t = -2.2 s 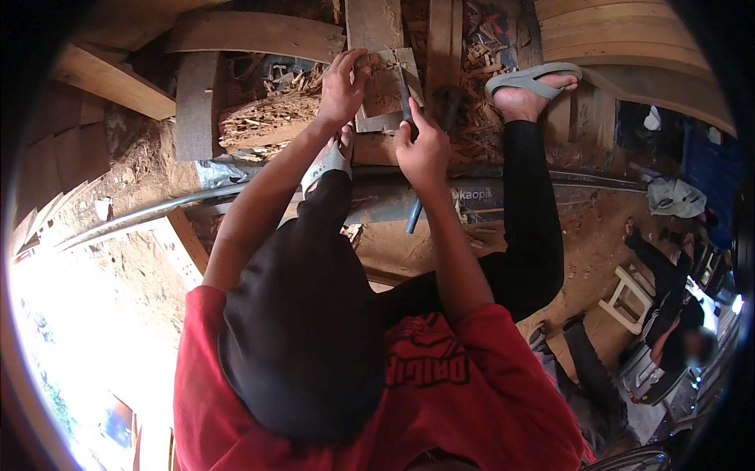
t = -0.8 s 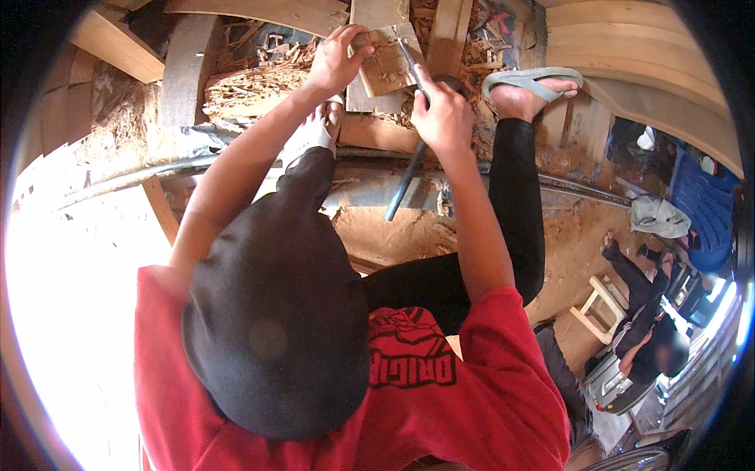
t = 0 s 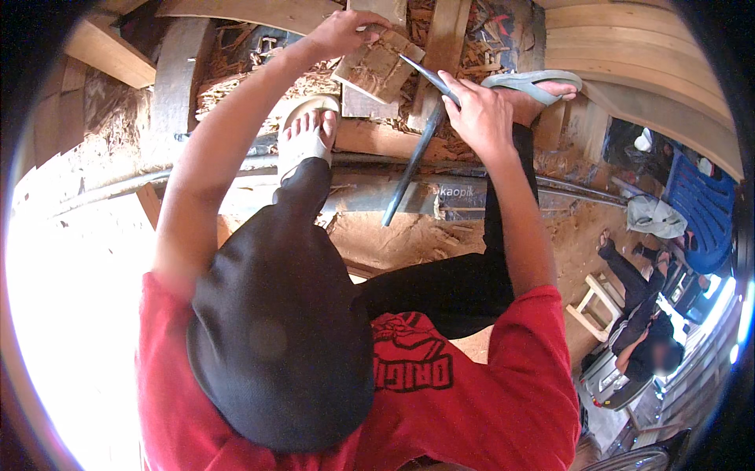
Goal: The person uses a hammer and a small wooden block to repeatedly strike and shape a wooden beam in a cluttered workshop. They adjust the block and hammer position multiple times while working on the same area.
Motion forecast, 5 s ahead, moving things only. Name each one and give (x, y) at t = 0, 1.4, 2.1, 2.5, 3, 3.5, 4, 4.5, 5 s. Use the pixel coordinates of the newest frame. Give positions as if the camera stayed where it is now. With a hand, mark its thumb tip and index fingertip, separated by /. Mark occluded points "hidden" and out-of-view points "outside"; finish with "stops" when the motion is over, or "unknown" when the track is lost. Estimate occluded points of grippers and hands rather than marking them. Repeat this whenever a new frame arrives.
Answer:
small wooden block: (377, 65) (392, 53) (385, 52) (387, 52) (385, 52) (384, 52) (388, 49) (386, 51) (377, 54)
chisel with dark handle: (434, 79) (422, 81) (419, 75) (416, 73) (410, 72) (409, 74) (428, 70) (411, 77) (424, 97)
left hand: (377, 34)/(387, 23) (385, 85)/(378, 13) (382, 81)/(367, 17) (379, 82)/(368, 17) unknown
right hand: (446, 97)/(442, 73) (431, 108)/(431, 75) (418, 97)/(422, 72) (417, 89)/(419, 66) (409, 91)/(412, 63) (406, 95)/(415, 67) (426, 92)/(439, 65) (419, 105)/(419, 79) (427, 122)/(438, 97)

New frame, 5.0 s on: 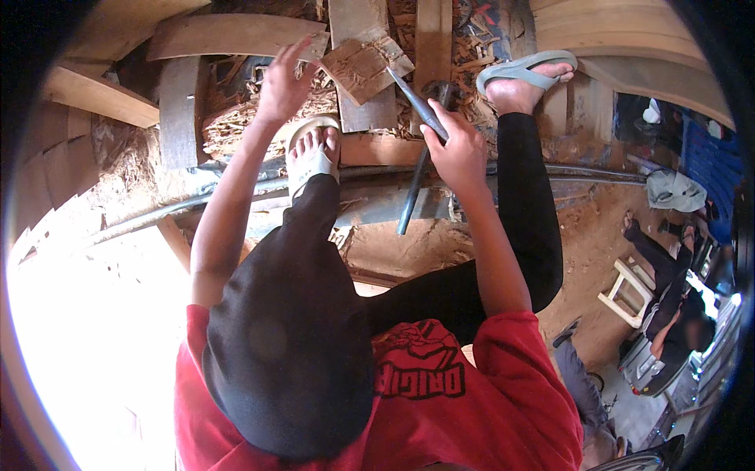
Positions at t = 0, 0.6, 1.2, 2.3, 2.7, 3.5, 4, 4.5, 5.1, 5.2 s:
chisel with dark handle: (418, 102) (418, 97) (422, 77) (396, 82) (408, 68) (426, 87) (422, 84) (412, 79) stops
left hand: (321, 61)/(307, 35) (384, 87)/(342, 39) (383, 94)/(341, 48) (378, 94)/(342, 43) (376, 92)/(343, 44) (383, 92)/(345, 44) (383, 90)/(345, 41) stops
right hand: (425, 127)/(431, 100) (420, 115)/(427, 94) (433, 92)/(430, 71) (400, 100)/(405, 80) (416, 80)/(414, 59) (434, 102)/(432, 81) (428, 96)/(424, 74) (422, 91)/(416, 76) (418, 90)/(415, 69) (420, 93)/(417, 70)

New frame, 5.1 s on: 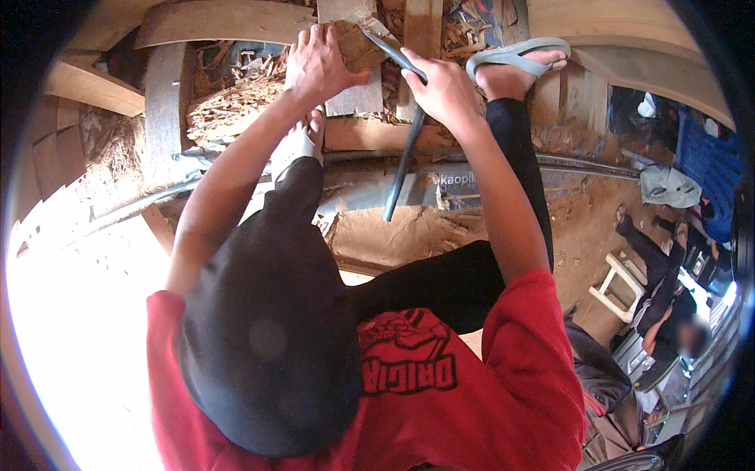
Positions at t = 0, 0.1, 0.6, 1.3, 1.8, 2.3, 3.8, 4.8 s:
small wooden block: (359, 47) (357, 46) (357, 48) (361, 42) (386, 42) (340, 30) stops
chisel with dark handle: (399, 57) (400, 59) (400, 62) (407, 55) (428, 44) (402, 44) (408, 42) (388, 36)
claw hammer: (408, 152) (408, 152) (408, 152) (408, 152) (408, 152) (408, 152) (522, 154) (506, 146)
left hand: (365, 73)/(328, 21) (364, 74)/(330, 21) (365, 74)/(332, 21) (366, 76)/(328, 27) (383, 22)/outside (455, 71)/(453, 45) (453, 66)/(454, 45) (436, 61)/(436, 36)
right hand: (405, 73)/(402, 52) (407, 76)/(404, 52) (412, 80)/(411, 58) (404, 55)/(409, 41) outside (436, 103)/(443, 108) (496, 145)/(495, 163) (486, 142)/(484, 158)

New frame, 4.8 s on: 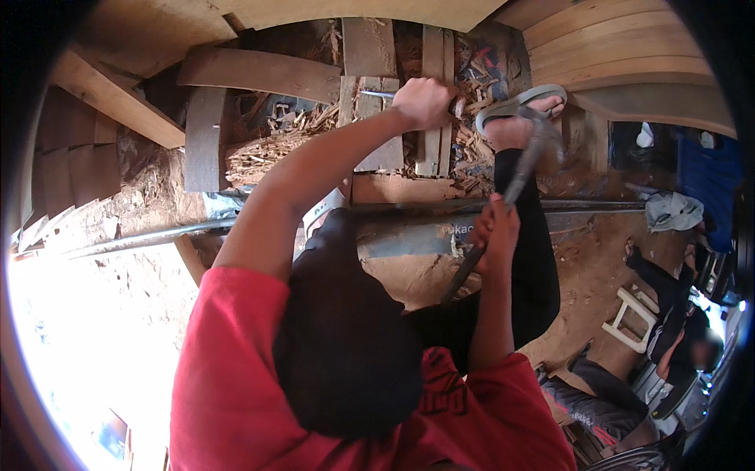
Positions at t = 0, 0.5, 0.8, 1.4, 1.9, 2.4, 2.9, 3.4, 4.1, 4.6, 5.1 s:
small wooden block: (367, 101) (367, 101) (367, 101) (367, 101) (367, 101) (367, 101) (367, 101) (371, 113) (393, 121) stops
chisel with dark handle: (407, 98) (404, 98) (399, 98) (391, 98) (387, 99) (378, 98) (383, 117) (408, 137) (396, 151) (394, 148) (392, 139)
claw hammer: (510, 198) (494, 204) (508, 207) (499, 204) (497, 200) (471, 185) (443, 192) (450, 194) stops
left hand: (449, 120)/(448, 96) (438, 117)/(440, 101) (438, 118)/(438, 100) (435, 118)/(430, 98) (430, 116)/(433, 96) (420, 119)/(426, 97) (410, 146)/(425, 133) (379, 140)/(360, 84) (378, 149)/(380, 85) (376, 147)/(383, 85) (375, 146)/(386, 84)
right hand: (492, 195)/(492, 209) (482, 194)/(485, 207) (485, 194)/(486, 211) (473, 193)/(473, 203) (479, 187)/(479, 202) (450, 188)/(452, 195) (436, 201)/(448, 189) (425, 167)/(438, 144) (385, 171)/(405, 160) (388, 167)/(402, 160) (385, 165)/(403, 157)

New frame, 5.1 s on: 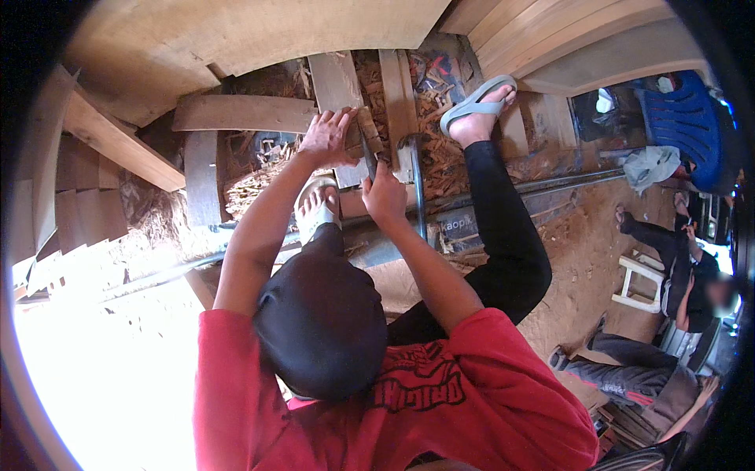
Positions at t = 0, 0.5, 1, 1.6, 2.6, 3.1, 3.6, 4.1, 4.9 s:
chisel with dark handle: (368, 155) (368, 162) (370, 156) (369, 154) (378, 145) (378, 171) (374, 160) (374, 161) (431, 170)
left hand: (354, 164)/(354, 107) (353, 164)/(357, 108) (354, 162)/(348, 105) (352, 156)/(355, 104) (357, 145)/(354, 95) (357, 174)/(352, 114) (357, 171)/(352, 113) (356, 170)/(356, 112) (354, 156)/(338, 117)
right hand: (366, 179)/(380, 169) (366, 179)/(380, 168) (363, 179)/(374, 172) (363, 177)/(376, 169) (369, 164)/(377, 158) (372, 185)/(364, 182) (364, 182)/(368, 181) (371, 185)/(386, 172) (414, 184)/(423, 185)

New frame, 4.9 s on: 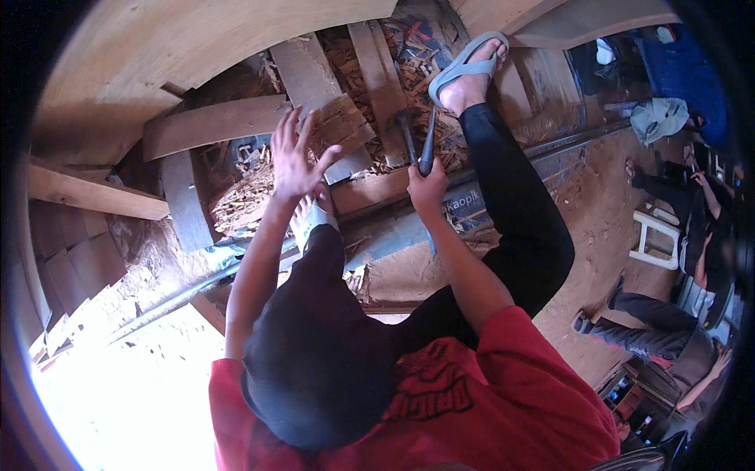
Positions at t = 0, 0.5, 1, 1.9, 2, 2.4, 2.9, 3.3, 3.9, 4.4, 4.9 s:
chisel with dark handle: (427, 150) (421, 163) (414, 166) (374, 192) (374, 192) (374, 192) (374, 192) (374, 192) hidden hidden hidden
left hand: (338, 148)/(311, 109) (340, 134)/(336, 112) (339, 134)/(334, 111) (321, 132)/(319, 121) (318, 129)/(315, 121) (253, 192)/(246, 186) (208, 287)/(208, 283) (203, 280)/(197, 272) (137, 251)/(127, 238) (148, 151)/(126, 103) (113, 60)/(135, 38)
right hand: (411, 165)/(421, 164) (407, 177)/(417, 175) (400, 183)/(409, 176) (382, 191)/(388, 176) (380, 188)/(385, 176) (378, 180)/(381, 167) outside outside unknown

